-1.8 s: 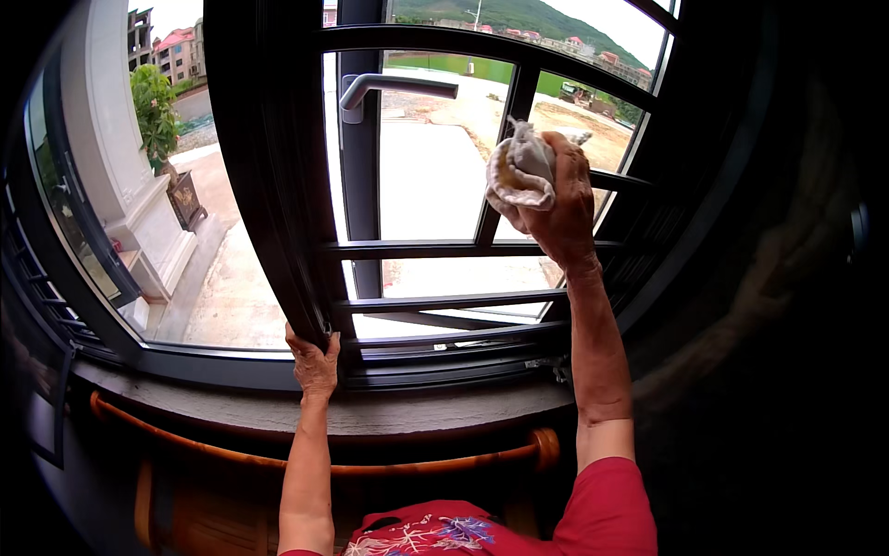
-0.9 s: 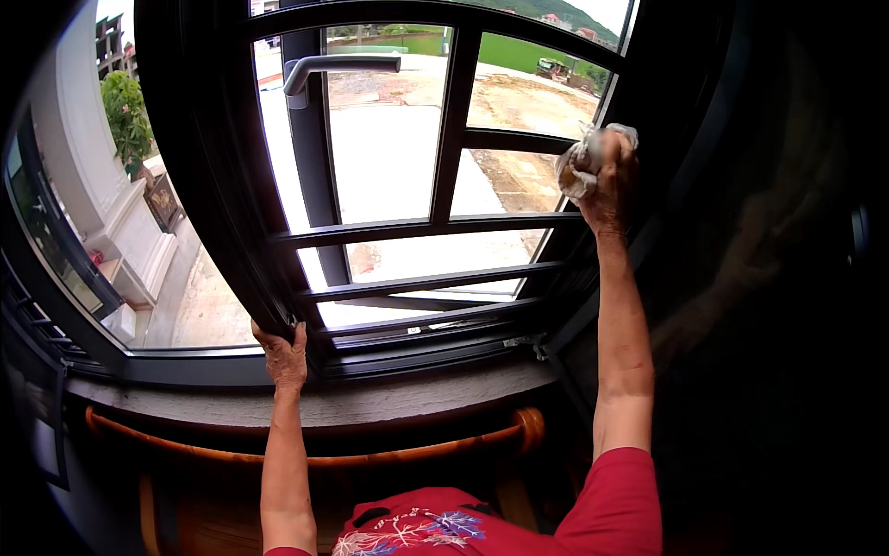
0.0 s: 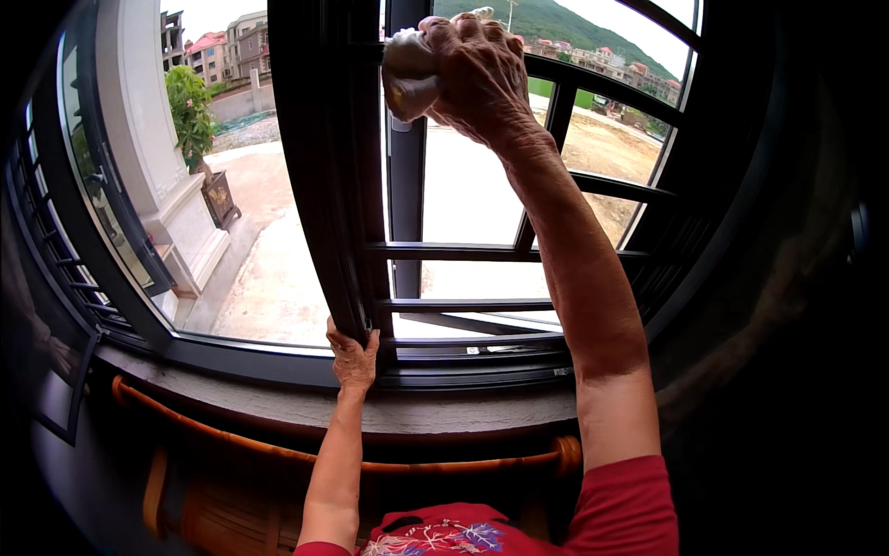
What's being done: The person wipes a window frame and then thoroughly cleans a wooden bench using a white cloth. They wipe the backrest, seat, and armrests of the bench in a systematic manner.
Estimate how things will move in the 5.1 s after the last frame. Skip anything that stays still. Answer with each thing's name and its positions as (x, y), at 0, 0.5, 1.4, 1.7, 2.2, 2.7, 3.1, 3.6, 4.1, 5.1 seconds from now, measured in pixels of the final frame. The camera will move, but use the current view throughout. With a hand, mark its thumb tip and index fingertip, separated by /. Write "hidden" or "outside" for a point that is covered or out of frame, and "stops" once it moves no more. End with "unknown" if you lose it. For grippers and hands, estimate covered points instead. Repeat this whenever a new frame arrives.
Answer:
white cloth: (414, 72) (412, 73) (691, 143) (645, 119) (445, 91) outside outside (641, 30) (710, 76) outside
left hand: (376, 334)/(334, 317) (377, 334)/(334, 317) (362, 332)/(326, 319) (451, 269)/(436, 231) (483, 262)/(449, 254) (482, 267)/(449, 258) (482, 274)/(453, 264) (482, 268)/(444, 259) (472, 271)/(438, 259) (457, 279)/(432, 260)
right hand: (413, 88)/(428, 25) (423, 91)/(432, 27) (692, 138)/(704, 109) (637, 130)/(654, 87) (457, 112)/(457, 42) outside outside (637, 32)/(663, 1) (712, 76)/(736, 55) (409, 21)/outside

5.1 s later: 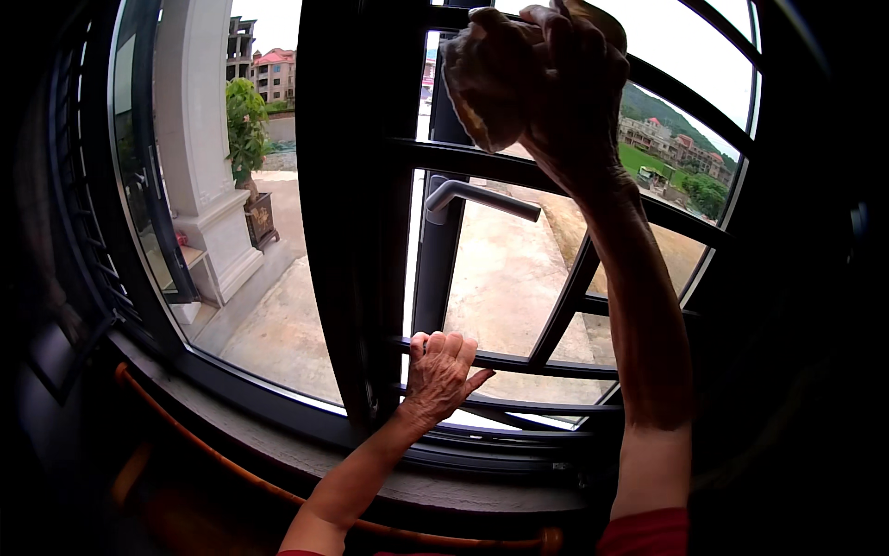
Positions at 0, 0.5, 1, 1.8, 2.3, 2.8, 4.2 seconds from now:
white cloth: (489, 81) (561, 172) (680, 325) (615, 321) (577, 413) (541, 336) (448, 309)
left hand: (491, 374)/(470, 351) (525, 368)/(523, 341) (500, 368)/(499, 337) (486, 372)/(487, 337) (492, 374)/(493, 335) (491, 376)/(492, 335) (423, 361)/(410, 323)
right hand: (479, 104)/(481, 27) (568, 173)/(578, 112) (669, 326)/(700, 302) (616, 327)/(634, 301) (574, 417)/(602, 400) (554, 345)/(561, 332) (451, 320)/(439, 311)

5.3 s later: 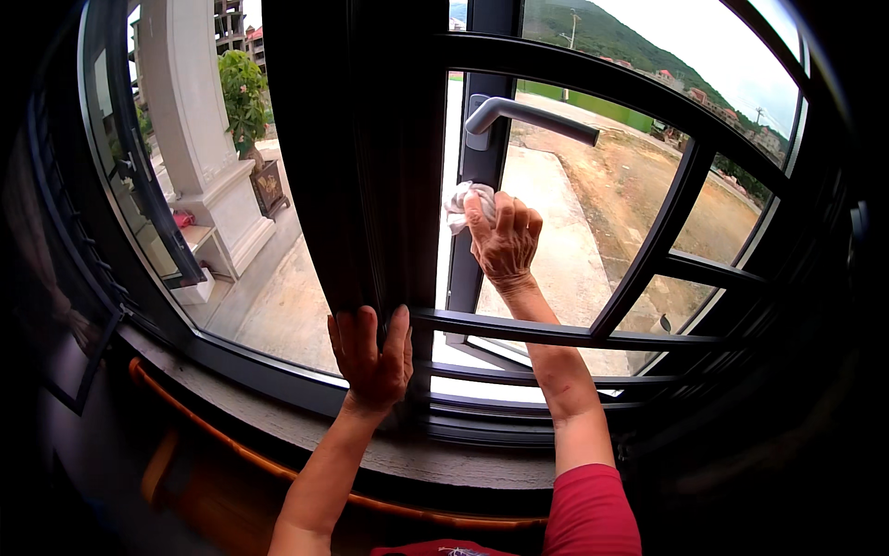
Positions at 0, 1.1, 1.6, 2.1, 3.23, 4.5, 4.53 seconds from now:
white cloth: (469, 206) (499, 352) (563, 352) (498, 409) (443, 385) (572, 435) (564, 436)
right hand: (473, 214)/(468, 197) (489, 344)/(492, 320) (565, 350)/(565, 342) (492, 431)/(487, 416) (446, 406)/(440, 382) (585, 430)/(590, 426) (573, 433)/(577, 430)

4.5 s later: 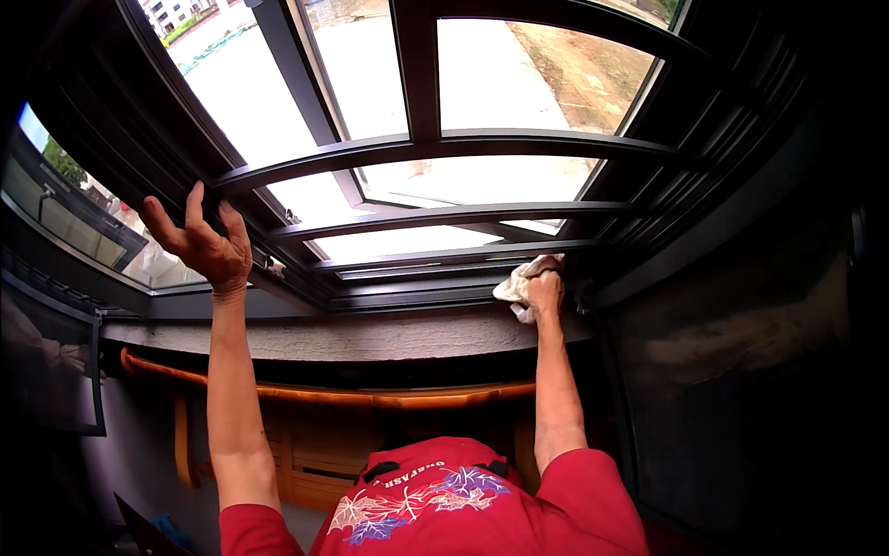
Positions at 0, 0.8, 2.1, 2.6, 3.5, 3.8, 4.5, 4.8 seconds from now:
white cloth: (522, 285) (367, 287) (502, 377) (537, 471) (608, 551) outside (386, 466) (483, 512)
dark-framed mesh window screen: (736, 361) (736, 361) (736, 361) (736, 361) (736, 361) (792, 363) (483, 148) (438, 193)
left hand: (223, 198)/(202, 184) (227, 197)/(207, 181) (285, 279)/(259, 256) (371, 391)/(367, 360) (401, 419)/(402, 398) outside/(479, 529) (289, 343)/(276, 315) (273, 277)/(262, 257)
right hand: (532, 279)/(538, 276) (384, 294)/(380, 277) (484, 387)/(485, 366) (551, 472)/(562, 460) (630, 555)/(634, 551) outside (416, 482)/(415, 443) (486, 520)/(503, 497)

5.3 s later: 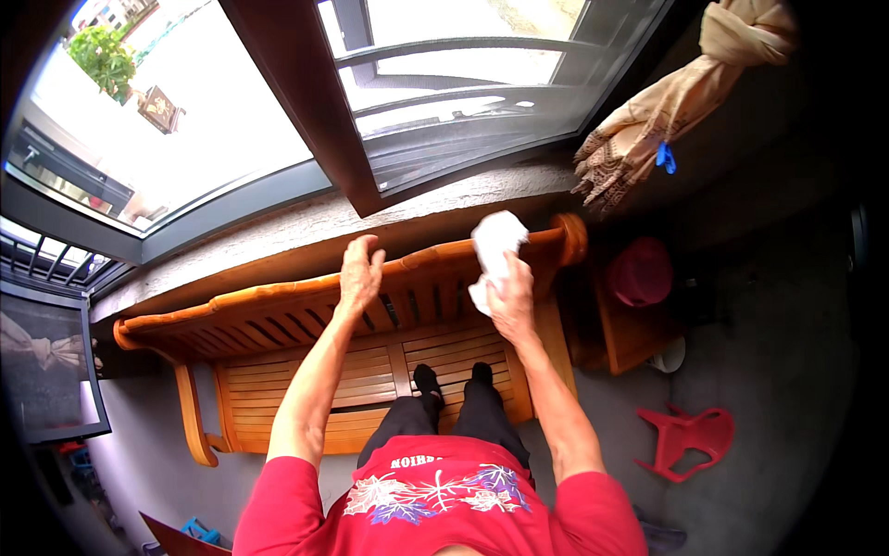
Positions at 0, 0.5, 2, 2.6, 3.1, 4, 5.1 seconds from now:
white cloth: (496, 250) (547, 236) (513, 224) (451, 244) (559, 216) (503, 278) (490, 270)
left hand: (381, 253)/(372, 238) (391, 287)/(382, 255) (391, 270)/(384, 248) (379, 265)/(366, 242) (379, 267)/(367, 244) (375, 268)/(364, 244) (384, 270)/(375, 243)
right hand: (492, 286)/(508, 252) (565, 245)/(563, 230) (530, 214)/(530, 202) (468, 239)/(468, 222) (586, 212)/(588, 212) (500, 263)/(520, 256) (477, 264)/(484, 254)

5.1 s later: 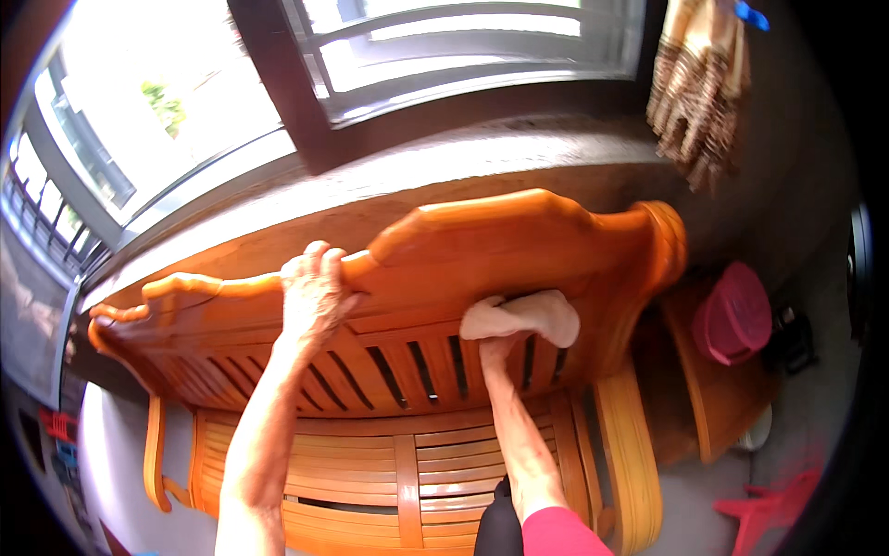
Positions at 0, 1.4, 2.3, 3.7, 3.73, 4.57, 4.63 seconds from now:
white cloth: (522, 317) (307, 274) (303, 279) (142, 319) (140, 318) (322, 332) (354, 338)
left hand: (357, 301)/(340, 252) outside outside (221, 538)/(220, 533) (220, 537)/(220, 532) (163, 390)/(147, 366) (164, 370)/(143, 342)
right hand: (502, 307)/(512, 295) (343, 298)/(301, 246) (316, 294)/(311, 250) (141, 319)/(130, 306) (141, 321)/(130, 308) (319, 337)/(345, 325) (335, 335)/(371, 328)

